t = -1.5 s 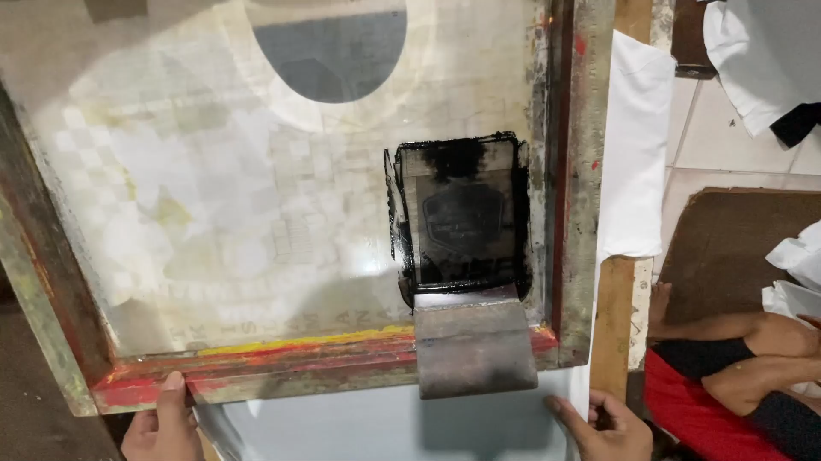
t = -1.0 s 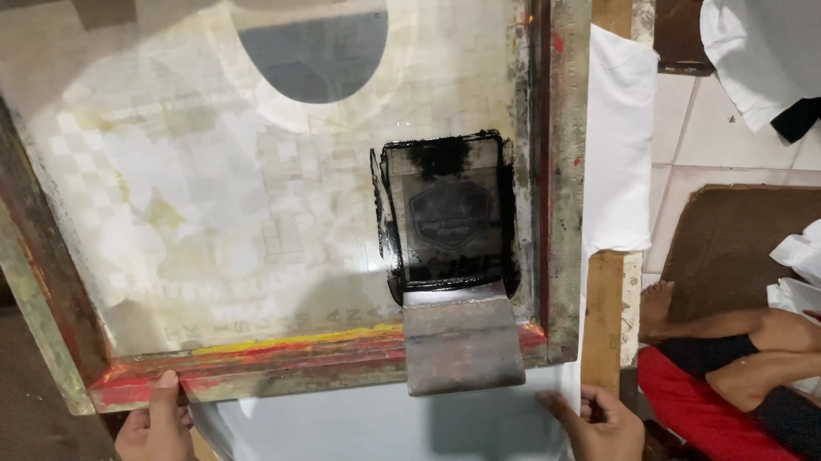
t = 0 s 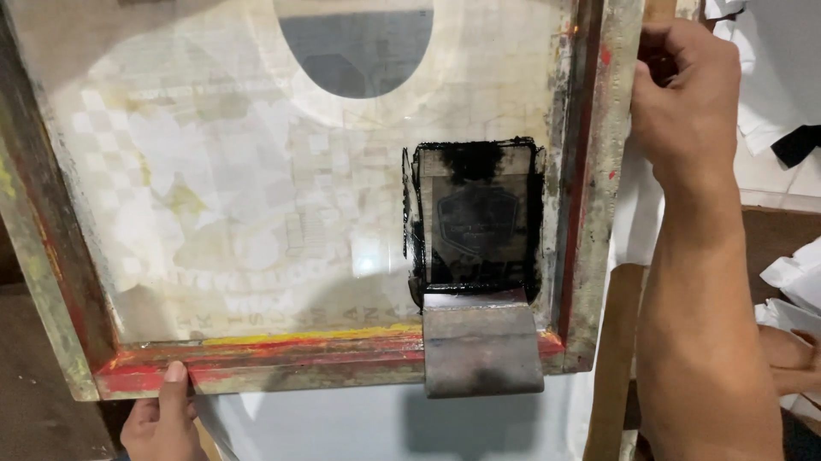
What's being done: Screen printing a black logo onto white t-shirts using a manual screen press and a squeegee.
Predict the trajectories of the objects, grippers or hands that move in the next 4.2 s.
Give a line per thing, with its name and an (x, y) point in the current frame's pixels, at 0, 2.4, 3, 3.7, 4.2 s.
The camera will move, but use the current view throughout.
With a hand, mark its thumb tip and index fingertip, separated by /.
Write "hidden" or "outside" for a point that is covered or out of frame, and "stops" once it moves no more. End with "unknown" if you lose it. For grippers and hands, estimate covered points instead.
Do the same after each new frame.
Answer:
left hand: (175, 365)/(190, 416) (281, 436)/(232, 436) (280, 434)/(230, 440) unknown
right hand: (618, 59)/(601, 40) (537, 397)/(573, 398) (539, 392)/(571, 400) (538, 395)/(569, 409) (540, 399)/(572, 405)

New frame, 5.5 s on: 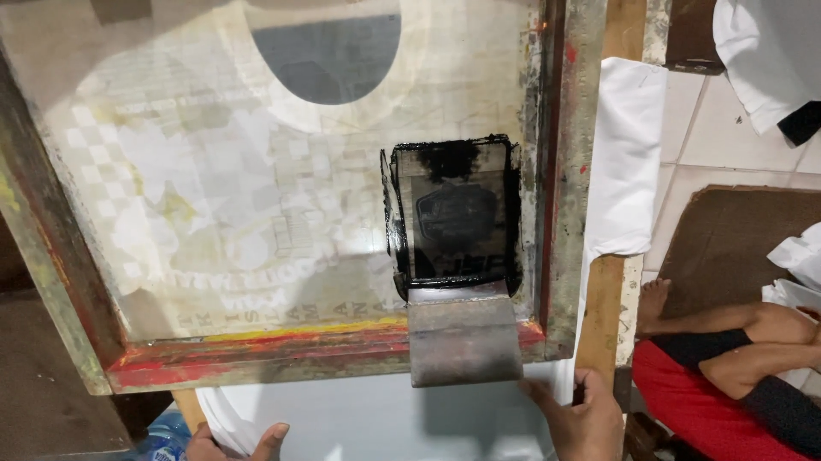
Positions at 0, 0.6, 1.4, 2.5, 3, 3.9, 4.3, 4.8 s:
wooden screen printing frame: (305, 164) (305, 164) (306, 170) (310, 168) (300, 172) (280, 191) (273, 188) (273, 189)
small squeegee: (463, 337) (463, 337) (463, 337) (463, 337) (463, 337) (458, 276) (456, 303) (461, 219)
left hand: (285, 422)/(235, 433) (282, 420)/(235, 432) (112, 382)/(132, 353) (117, 383)/(126, 347) (123, 377)/(128, 344) (119, 381)/(131, 355) stops
right hand: (528, 379)/(557, 388) (527, 377)/(564, 394) (579, 333)/(586, 308) (573, 318)/(584, 300) (556, 344)/(589, 303) (455, 296)/(449, 289) (477, 336)/(444, 309) (463, 236)/(453, 226)

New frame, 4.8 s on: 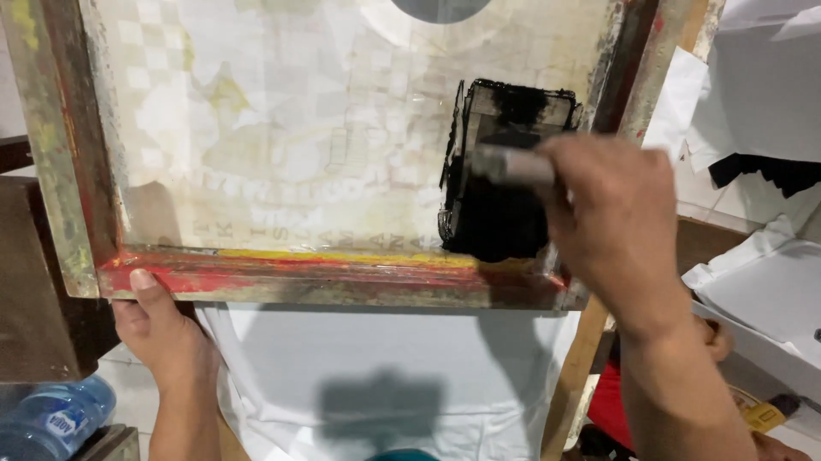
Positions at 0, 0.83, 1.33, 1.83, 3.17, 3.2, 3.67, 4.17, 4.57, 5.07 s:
wooden screen printing frame: (344, 102) (345, 100) (344, 103) (349, 99) (449, 64) stops
small squeegee: (520, 166) (507, 211) (494, 280) (496, 273) stops
white t-shirt on a board: (385, 365) (385, 365) (385, 365) (383, 346) (573, 458) outside outside outside outside outside
left hand: (134, 276)/(135, 255) (135, 275)/(141, 261) (128, 287)/(135, 262) (120, 318)/(103, 270) unknown
right hand: (536, 175)/(532, 162) (554, 221)/(523, 201) (480, 336)/(504, 286) (550, 334)/(559, 312) outside outside outside outside outside outside

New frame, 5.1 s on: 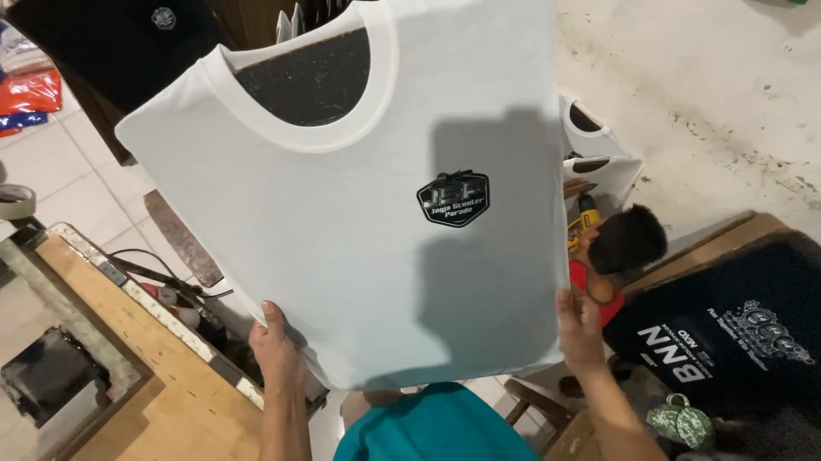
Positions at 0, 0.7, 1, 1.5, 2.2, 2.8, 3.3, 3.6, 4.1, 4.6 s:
white t-shirt on a board: (385, 218) (296, 114) (256, 128) (265, 107) (268, 94) (267, 86) (263, 84) (263, 84) (260, 77) (258, 68)
left hand: (264, 304)/(285, 307) (274, 236)/(282, 239) (234, 240)/(213, 238) (198, 252)/(200, 264) (225, 237)/(227, 253) (222, 223)/(223, 239) (231, 233)/(233, 249) (228, 235)/(230, 250) (228, 240)/(230, 256) (224, 229)/(225, 243)
right hand: (560, 290)/(551, 294) (393, 94)/(400, 100) (359, 147)/(357, 150) (330, 131)/(338, 131) (320, 123)/(326, 125) (327, 115)/(330, 117) (328, 116)/(329, 112) (331, 115)/(334, 116) (331, 110)/(336, 112) (329, 107)/(333, 102)

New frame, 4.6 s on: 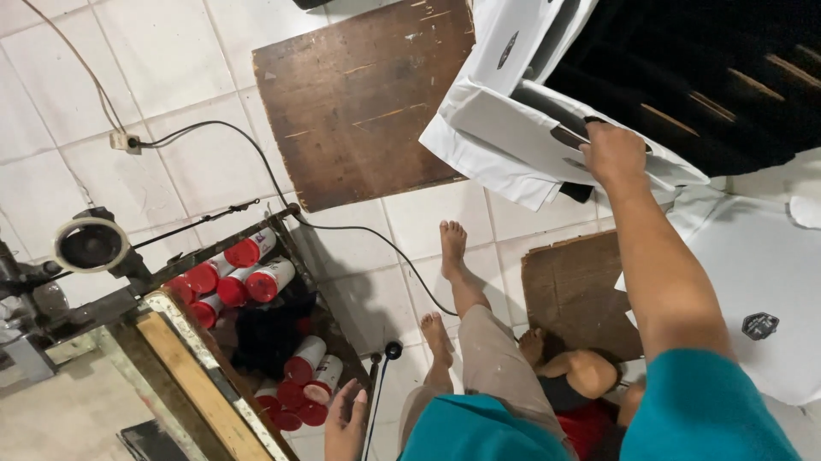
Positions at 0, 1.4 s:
white t-shirt on a board: (526, 143) (458, 405)
left hand: (362, 391)/(356, 381) outside
right hand: (582, 148)/(595, 144) outside

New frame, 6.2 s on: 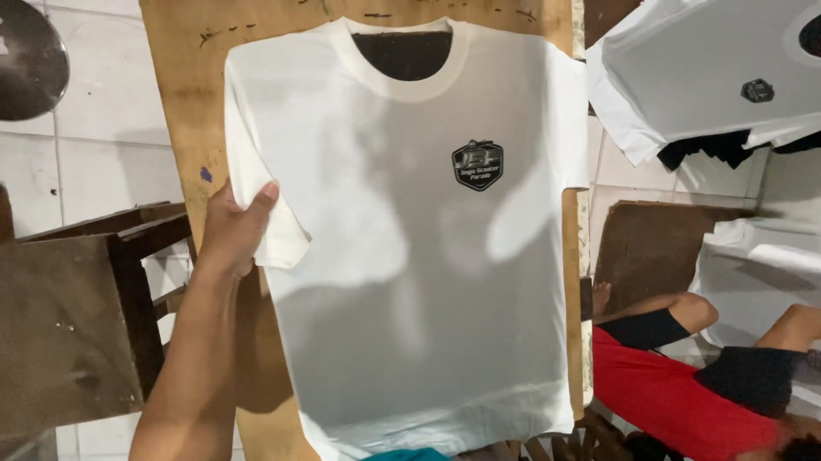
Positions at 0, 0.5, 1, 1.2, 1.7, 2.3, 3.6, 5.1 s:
wooden screen printing frame: hidden hidden (326, 36) (323, 100) (334, 115) (326, 118) stops
white t-shirt on a board: (417, 237) (413, 233) (426, 284) (426, 284) (423, 329) (413, 327) stops
left hand: (277, 184)/(268, 169) (136, 147)/(111, 141) (5, 272)/outside (173, 265)/(188, 261) (228, 258)/(232, 292) (224, 265)/(235, 295) (226, 266)/(228, 312) (223, 274)/(230, 309)

